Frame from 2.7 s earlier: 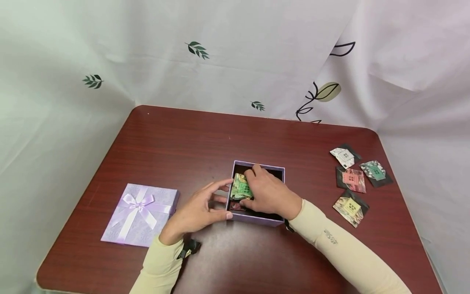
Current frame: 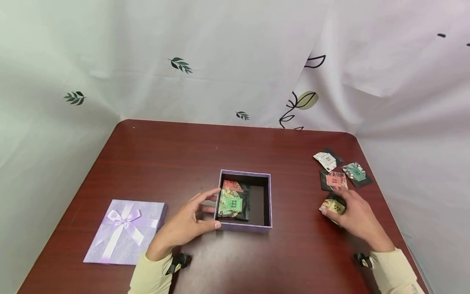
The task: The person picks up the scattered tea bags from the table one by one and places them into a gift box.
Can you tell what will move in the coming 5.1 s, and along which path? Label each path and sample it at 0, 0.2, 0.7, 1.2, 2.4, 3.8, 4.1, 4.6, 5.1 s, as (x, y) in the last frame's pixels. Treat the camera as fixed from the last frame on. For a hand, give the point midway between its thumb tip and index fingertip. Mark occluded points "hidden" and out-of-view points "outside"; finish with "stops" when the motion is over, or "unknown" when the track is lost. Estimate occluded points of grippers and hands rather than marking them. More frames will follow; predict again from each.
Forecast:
yellow tea bag: (333, 207) (334, 207) (334, 208) (331, 211) (327, 212) (278, 182) (255, 186) (231, 199) (227, 206)
right hand: (329, 202) (331, 206) (332, 209) (329, 211) (326, 212) (272, 182) (250, 187) (226, 200) (224, 208)

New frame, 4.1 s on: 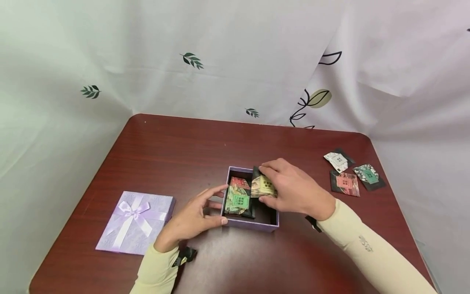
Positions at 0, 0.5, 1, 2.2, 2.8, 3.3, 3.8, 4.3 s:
yellow tea bag: (263, 185) (238, 197) (235, 203) (239, 205) stops
right hand: (257, 185) (234, 197) (231, 204) (293, 157) (334, 149) (338, 155) stops

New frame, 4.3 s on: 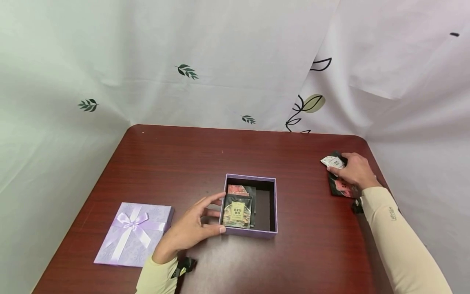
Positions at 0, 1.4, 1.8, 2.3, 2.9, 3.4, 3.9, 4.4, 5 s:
white tea bag: (334, 163) (288, 165) (267, 173) (243, 195) (232, 205) (233, 206) (237, 206) stops
right hand: (336, 161) (288, 164) (266, 172) (241, 194) (230, 202) (229, 205) (252, 191) (305, 174) (342, 179)

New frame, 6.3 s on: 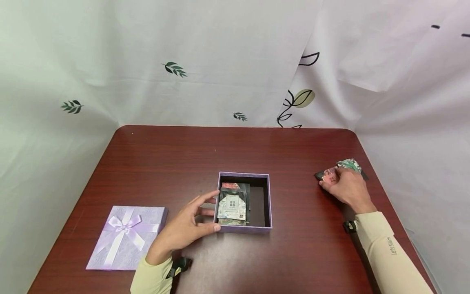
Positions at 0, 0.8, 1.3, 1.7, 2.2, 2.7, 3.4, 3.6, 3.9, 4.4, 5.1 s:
red tea bag: (328, 176) (309, 169) (285, 167) (254, 175) (231, 197) (227, 205) (231, 204) stops
right hand: (328, 178) (310, 167) (283, 166) (250, 174) (227, 198) (223, 207) (226, 197) (236, 186) (262, 165) (308, 148) (349, 162)

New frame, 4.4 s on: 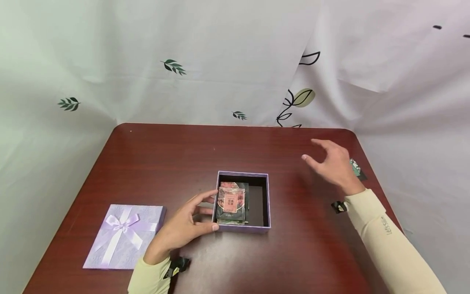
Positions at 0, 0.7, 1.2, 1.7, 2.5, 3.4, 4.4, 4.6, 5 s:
dark green floral tea bag: (356, 169) (348, 166) (350, 168) (350, 168) (348, 168) (347, 167) (311, 158) (302, 159) (276, 166)
right hand: (307, 149) (348, 162) (351, 168) (352, 168) (348, 169) (348, 168) (309, 157) (299, 158) (273, 165)

